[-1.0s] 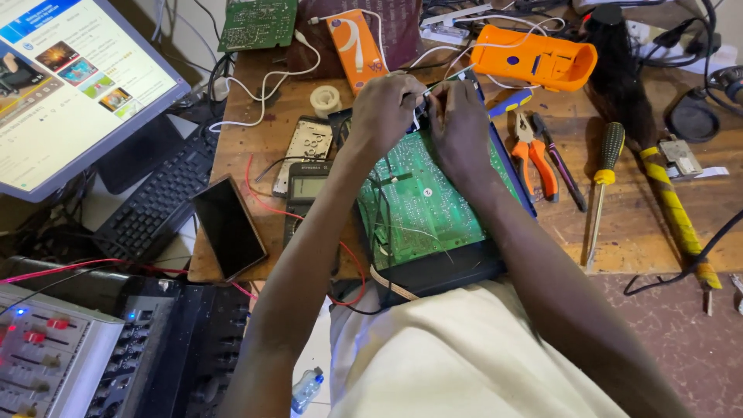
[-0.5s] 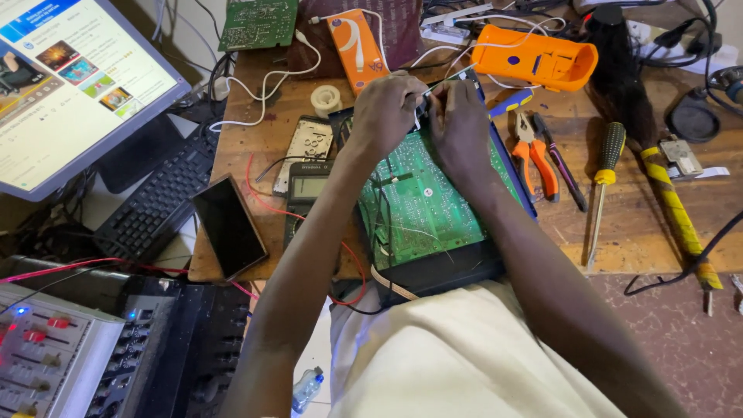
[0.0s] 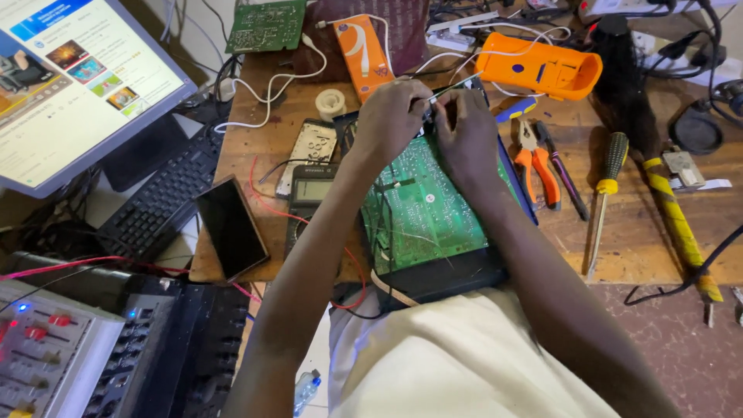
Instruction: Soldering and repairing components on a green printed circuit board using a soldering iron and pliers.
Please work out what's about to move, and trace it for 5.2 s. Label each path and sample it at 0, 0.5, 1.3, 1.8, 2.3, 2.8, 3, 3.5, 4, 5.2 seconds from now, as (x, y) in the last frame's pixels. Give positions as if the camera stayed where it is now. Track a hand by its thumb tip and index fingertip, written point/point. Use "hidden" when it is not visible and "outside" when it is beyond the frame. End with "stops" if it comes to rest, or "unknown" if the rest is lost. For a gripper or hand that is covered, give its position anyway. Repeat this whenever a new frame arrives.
narrow green circuit board: (445, 92) (445, 89) (449, 90) (445, 92) (450, 92) (447, 98) (449, 102) (450, 106) (451, 108) (445, 99)
left hand: (425, 101)/(432, 97) (430, 107)/(430, 94) (435, 115)/(427, 100) (419, 121)/(420, 104) (414, 121)/(418, 107) (421, 130)/(413, 89) (423, 133)/(411, 92) (421, 138)/(416, 93) (423, 142)/(419, 92) (417, 133)/(410, 91)
right hand: (434, 105)/(442, 104) (438, 103)/(440, 103) (500, 75)/(504, 68) (481, 81)/(479, 70) (481, 87)/(484, 87) (485, 96)/(495, 86) (492, 102)/(499, 89) (497, 116)/(503, 93) (498, 122)/(505, 90) (499, 98)/(507, 79)

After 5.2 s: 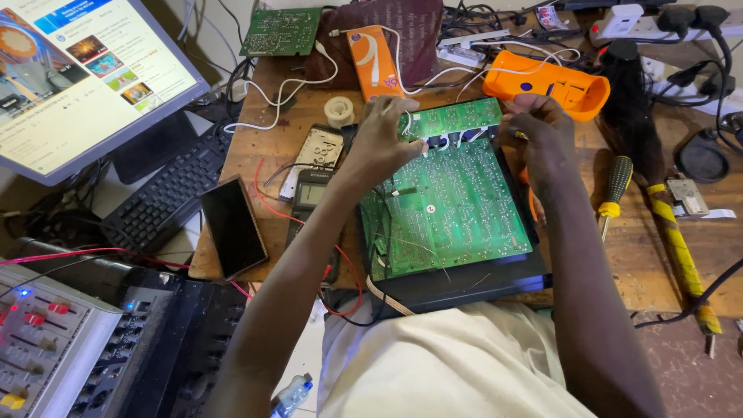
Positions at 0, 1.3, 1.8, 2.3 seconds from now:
narrow green circuit board: (453, 118) (434, 119) stops
thin piece of solder wire: (423, 246) (423, 246) (414, 237) (377, 108)
left hand: (424, 148)/(419, 107) (318, 228)/(320, 207) (366, 227)/(369, 229) (397, 114)/(393, 116)

